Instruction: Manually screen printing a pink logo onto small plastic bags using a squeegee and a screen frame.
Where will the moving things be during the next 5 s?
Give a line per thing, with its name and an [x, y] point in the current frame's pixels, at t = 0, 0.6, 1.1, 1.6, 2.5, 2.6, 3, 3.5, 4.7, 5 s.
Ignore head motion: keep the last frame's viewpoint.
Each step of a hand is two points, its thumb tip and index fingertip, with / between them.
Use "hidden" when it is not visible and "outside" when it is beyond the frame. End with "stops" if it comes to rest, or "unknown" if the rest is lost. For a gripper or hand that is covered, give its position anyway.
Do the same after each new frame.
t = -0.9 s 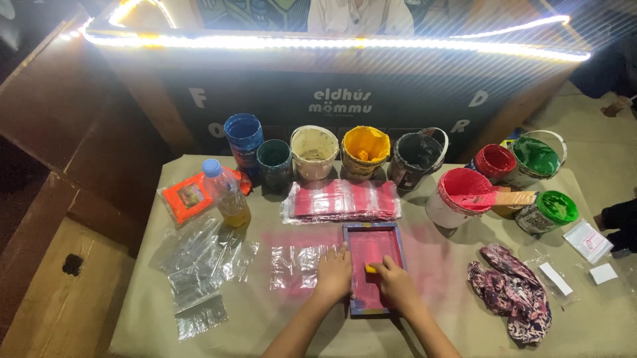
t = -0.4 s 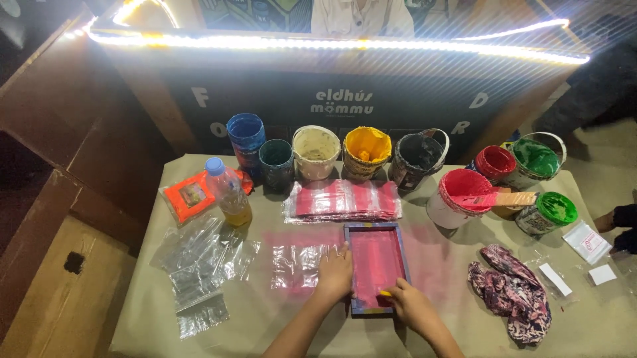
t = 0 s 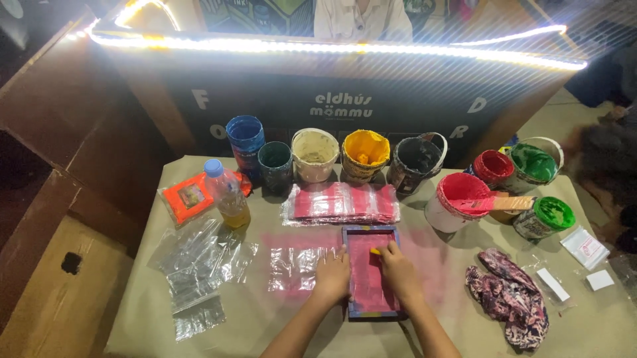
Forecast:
small yellow squeegee: [376, 252] [388, 286] [385, 258] [376, 260] [367, 235] [366, 238] [367, 280] [371, 265] [362, 299] [376, 270]
left hand: [352, 301]/[346, 252] [351, 300]/[347, 253] [352, 301]/[346, 251] [352, 301]/[347, 252] [351, 271]/[348, 265] [353, 302]/[347, 253] [352, 299]/[348, 253] [354, 304]/[348, 252] [354, 302]/[344, 245] [355, 302]/[344, 245]
right hand: [377, 257]/[381, 254] [391, 295]/[386, 285] [385, 263]/[382, 258] [380, 267]/[377, 262] [370, 238]/[368, 235] [368, 243]/[369, 243] [375, 289]/[370, 281] [370, 273]/[369, 267] [368, 306]/[368, 304] [380, 277]/[378, 275]

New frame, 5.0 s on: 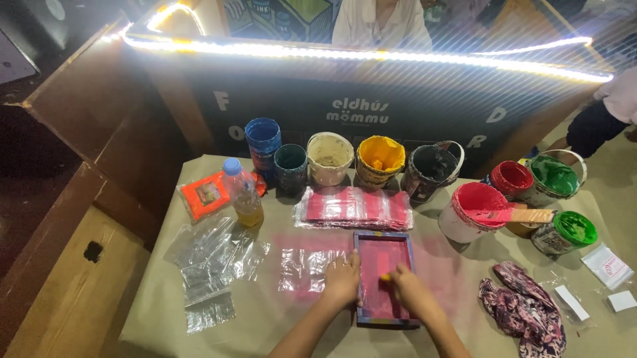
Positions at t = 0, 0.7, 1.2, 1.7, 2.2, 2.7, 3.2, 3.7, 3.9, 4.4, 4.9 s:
small yellow squeegee: [386, 277] [376, 269] [382, 256] [388, 263] [396, 305] [379, 252] [380, 262] [391, 283] [378, 292] [383, 289] [367, 256]
right hand: [389, 285]/[387, 282] [379, 278]/[378, 270] [385, 263]/[382, 256] [387, 270]/[390, 265] [405, 313]/[400, 308] [378, 255]/[380, 251] [382, 269]/[380, 260] [389, 287]/[386, 283] [381, 300]/[378, 294] [379, 297]/[380, 290] [371, 261]/[367, 254]

